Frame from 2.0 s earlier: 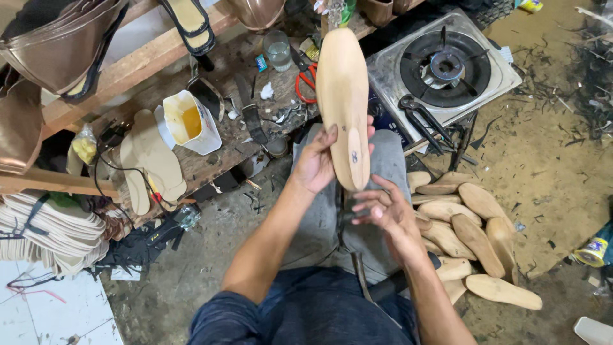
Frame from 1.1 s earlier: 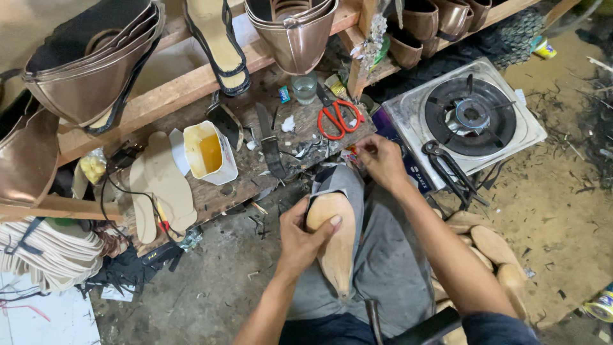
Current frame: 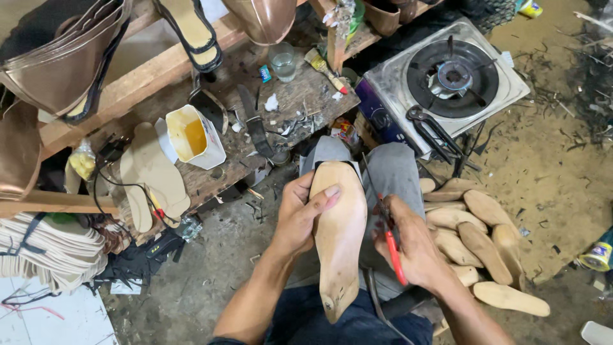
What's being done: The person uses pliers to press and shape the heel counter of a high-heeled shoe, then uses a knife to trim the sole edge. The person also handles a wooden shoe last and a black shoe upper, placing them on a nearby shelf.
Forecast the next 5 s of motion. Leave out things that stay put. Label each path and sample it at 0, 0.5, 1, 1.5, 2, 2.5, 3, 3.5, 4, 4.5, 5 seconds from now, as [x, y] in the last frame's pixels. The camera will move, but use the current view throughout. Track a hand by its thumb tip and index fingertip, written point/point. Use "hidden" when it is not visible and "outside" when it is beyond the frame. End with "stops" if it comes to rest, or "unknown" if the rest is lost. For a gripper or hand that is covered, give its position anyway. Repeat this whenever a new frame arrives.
wooden shoe last: [339, 235] [395, 317] [381, 303] [388, 290] [342, 228] [404, 230] [318, 205] [289, 166] [285, 161] [253, 138] [218, 122]
red-handled scissors: [385, 225] [400, 243] [408, 244] [410, 246] [429, 255] [476, 199] [391, 235] [387, 228] [380, 216] [362, 127] [310, 87]
left hand: [337, 192]/[342, 182] [351, 219]/[357, 200] [354, 241]/[353, 222] [356, 242]/[358, 218] [297, 176]/[293, 158] [376, 272]/[376, 231] [340, 191]/[316, 167] [332, 198]/[309, 165] [338, 207]/[323, 173] [319, 188]/[302, 166] [282, 171]/[266, 162]
right hand: [379, 236]/[384, 217] [384, 237]/[400, 231] [391, 250]/[409, 235] [394, 253]/[410, 236] [388, 285]/[398, 247] [427, 207]/[432, 193] [358, 231]/[358, 185] [363, 219]/[380, 219] [364, 210]/[377, 210] [358, 138]/[373, 135] [322, 99]/[323, 80]

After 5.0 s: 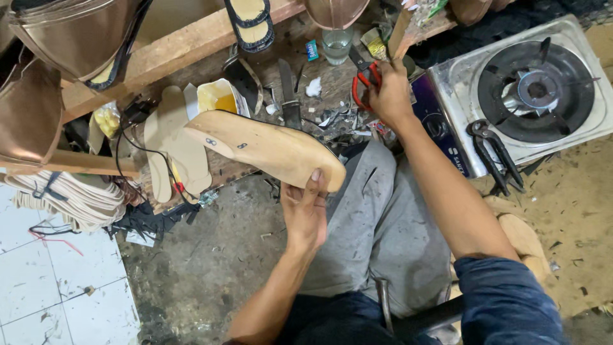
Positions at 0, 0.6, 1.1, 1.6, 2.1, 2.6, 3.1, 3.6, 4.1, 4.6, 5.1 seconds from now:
wooden shoe last: [268, 150] [391, 224] [440, 227] [483, 270] stops
red-handled scissors: [365, 77] [389, 84] stops
stack of bronze shoe uppers: [334, 11] [334, 11] [334, 11] [334, 11] outside [363, 160] [377, 159] [347, 167] [352, 180] outside outside
single bronze shoe upper: hidden hidden hidden hidden hidden [394, 211] [406, 216] [400, 222] [455, 246] outside [553, 246]
left hand: [317, 174]/[300, 158] [413, 225]/[414, 209] [334, 176]/[334, 160] [327, 144]/[312, 116] outside [385, 214]/[377, 163] [385, 218]/[372, 163] [393, 243]/[384, 171] [369, 257]/[362, 158] outside unknown
right hand: [372, 88]/[378, 67] [433, 209]/[435, 209] [459, 197]/[457, 200] [470, 223]/[473, 221] [435, 220]/[439, 213] [379, 247]/[408, 196] [394, 259]/[442, 208] [390, 256]/[426, 249] [487, 292]/[504, 293] outside [546, 278]/[561, 263]

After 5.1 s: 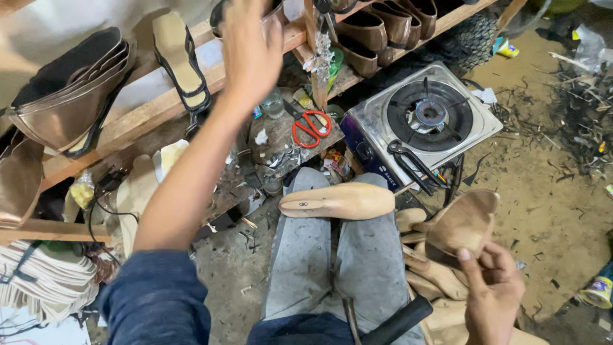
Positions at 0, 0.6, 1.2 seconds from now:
single bronze shoe upper: [462, 225] [411, 220] [430, 81]
right hand: [463, 252]/[473, 239] [458, 227]/[460, 213] [359, 251]/[356, 245]

